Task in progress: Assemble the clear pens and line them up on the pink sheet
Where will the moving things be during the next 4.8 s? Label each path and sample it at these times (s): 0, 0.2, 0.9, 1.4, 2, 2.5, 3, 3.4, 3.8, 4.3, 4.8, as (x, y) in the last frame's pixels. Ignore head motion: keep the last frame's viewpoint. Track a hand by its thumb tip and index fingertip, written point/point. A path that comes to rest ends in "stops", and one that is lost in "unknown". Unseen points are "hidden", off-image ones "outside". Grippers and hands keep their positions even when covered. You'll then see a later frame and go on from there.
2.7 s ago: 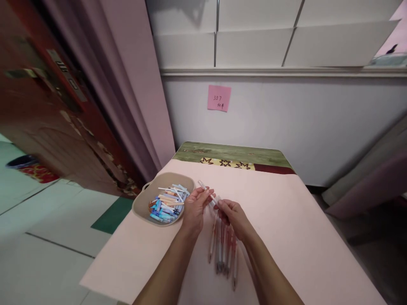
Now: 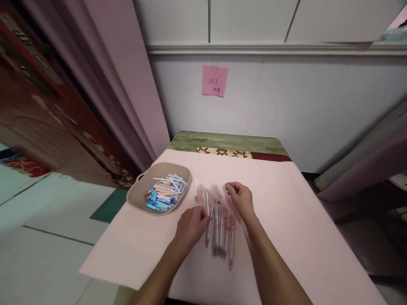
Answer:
clear pen with orange print: (209, 229) (209, 229) (204, 185) (203, 191) (204, 189) (205, 189) (203, 187) (201, 187) (192, 192) (207, 196) (206, 200)
left hand: (206, 217)/(205, 221) (209, 227)/(209, 231) (211, 190)/(208, 194) (204, 186)/(205, 182) (205, 183)/(202, 181) (206, 182)/(202, 180) (205, 181)/(201, 179) (202, 181)/(198, 179) (200, 194)/(198, 196) (210, 196)/(209, 199) (203, 196)/(203, 196)
right hand: (228, 186)/(226, 187) (227, 186)/(225, 189) (213, 195)/(210, 205) (213, 197)/(205, 208) (216, 189)/(209, 204) (210, 199)/(214, 199) (212, 193)/(210, 197) (210, 196)/(210, 202) (222, 189)/(220, 196) (210, 203)/(212, 200) (211, 197)/(211, 200)

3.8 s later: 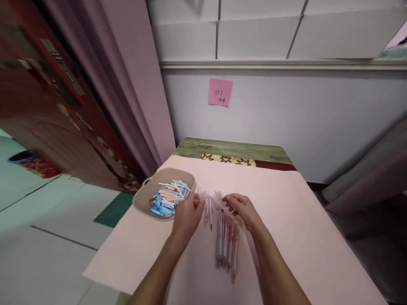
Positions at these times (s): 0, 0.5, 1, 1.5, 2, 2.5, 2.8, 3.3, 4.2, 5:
clear pen with orange print: (197, 198) (212, 203) (210, 206) hidden hidden hidden hidden hidden hidden hidden
clear pen with grey tip: (218, 241) (218, 241) (218, 241) (218, 241) (219, 241) (210, 199) (211, 200) (210, 197) (210, 196) (203, 191)
left hand: (205, 200)/(203, 203) (214, 203)/(214, 206) (207, 202)/(207, 202) (211, 216)/(211, 219) (220, 227)/(218, 232) (210, 194)/(210, 189) (213, 196)/(214, 195) (212, 193)/(210, 192) (212, 190)/(208, 189) (201, 185)/(197, 184)
right hand: (227, 196)/(224, 203) (214, 210)/(216, 207) (215, 204)/(216, 207) (232, 192)/(231, 195) (229, 193)/(229, 197) (216, 205)/(212, 212) (216, 206)/(210, 216) (219, 199)/(213, 212) (216, 207)/(216, 203) (217, 208)/(221, 210)

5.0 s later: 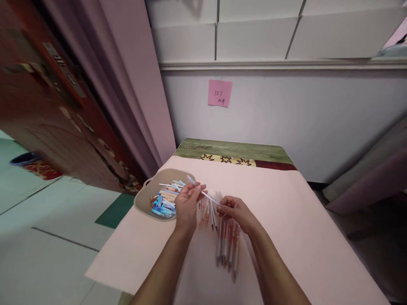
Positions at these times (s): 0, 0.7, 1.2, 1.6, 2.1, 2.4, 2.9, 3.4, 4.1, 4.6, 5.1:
clear pen with grey tip: (203, 191) (217, 200) (208, 207) (210, 213) hidden hidden hidden hidden hidden hidden hidden
clear pen with grey tip: (223, 243) (223, 243) (223, 243) (223, 243) (223, 243) (221, 238) (209, 202) stops
left hand: (202, 185)/(198, 185) (205, 211)/(203, 214) (213, 204)/(213, 214) (209, 212)/(207, 214) (224, 241)/(222, 248) (225, 234)/(222, 238) (212, 200)/(211, 196) (210, 199)/(209, 196) (209, 198)/(208, 198) stops
right hand: (217, 208)/(222, 210) (226, 207)/(228, 212) (218, 227)/(220, 224) (218, 208)/(219, 211) (230, 207)/(233, 212) (232, 204)/(235, 210) (219, 209)/(213, 211) (213, 212)/(213, 221) (210, 215)/(215, 216) (212, 222)/(215, 211) (215, 204)/(211, 215)

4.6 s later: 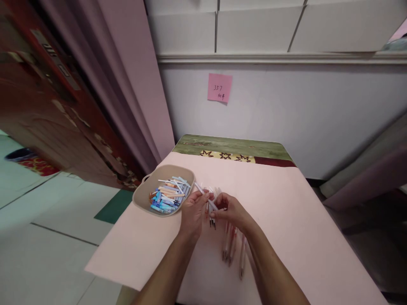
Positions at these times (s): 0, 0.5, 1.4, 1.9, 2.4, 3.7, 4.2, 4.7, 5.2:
clear pen with grey tip: (207, 198) (206, 197) (206, 196) (190, 186) (213, 199) hidden hidden hidden hidden
clear pen with pink print: (242, 256) (242, 256) (242, 256) (242, 256) (242, 256) (242, 256) (261, 226) (216, 179) (211, 172)
left hand: (209, 193)/(207, 191) (209, 192)/(207, 191) (207, 191)/(204, 189) (199, 189)/(195, 187) (215, 204)/(211, 205) (209, 216)/(206, 219) (229, 233)/(225, 237) (215, 199)/(217, 196) (214, 191)/(213, 190)
right hand: (211, 218)/(214, 207) (214, 200)/(210, 211) (214, 206)/(215, 210) (224, 197)/(225, 202) (217, 206)/(217, 204) (237, 193)/(240, 202) (253, 236)/(255, 248) (217, 207)/(210, 221) (224, 200)/(214, 218)

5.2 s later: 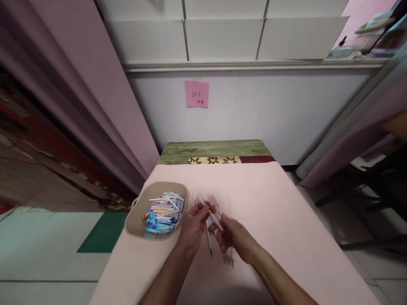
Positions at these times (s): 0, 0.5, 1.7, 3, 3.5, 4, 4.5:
clear pen with pink print: (214, 218) (208, 222) (187, 214) hidden hidden hidden hidden
clear pen with pink print: (233, 240) (233, 240) (233, 240) (231, 240) (223, 242) (214, 230) (212, 223)
left hand: (211, 206)/(209, 205) (205, 209)/(203, 206) (189, 201)/(185, 196) (197, 247)/(195, 245) (210, 230)/(212, 225) (211, 217)/(210, 218) (209, 213)/(207, 213)
right hand: (222, 213)/(215, 230) (213, 232)/(217, 226) (220, 228)/(221, 237) (233, 237)/(235, 242) (221, 236)/(222, 238) (215, 234)/(209, 243) (215, 233)/(215, 235)

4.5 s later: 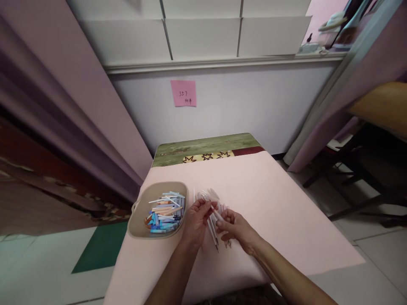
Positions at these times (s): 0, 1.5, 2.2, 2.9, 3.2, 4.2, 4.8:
clear pen with pink print: (216, 212) (209, 209) (210, 224) (201, 218) hidden hidden hidden
clear pen with pink print: (229, 228) (229, 228) (229, 228) (229, 228) (230, 226) (215, 209) (215, 205)
left hand: (212, 203)/(209, 203) (206, 200)/(203, 201) (210, 226)/(206, 232) (206, 212)/(203, 216) (208, 216)/(206, 220) (216, 202)/(213, 200) (214, 197)/(212, 197)
right hand: (219, 219)/(220, 222) (220, 220)/(217, 225) (215, 224)/(218, 234) (224, 217)/(226, 218) (231, 228)/(235, 233) (222, 213)/(218, 224) (223, 211)/(219, 217)

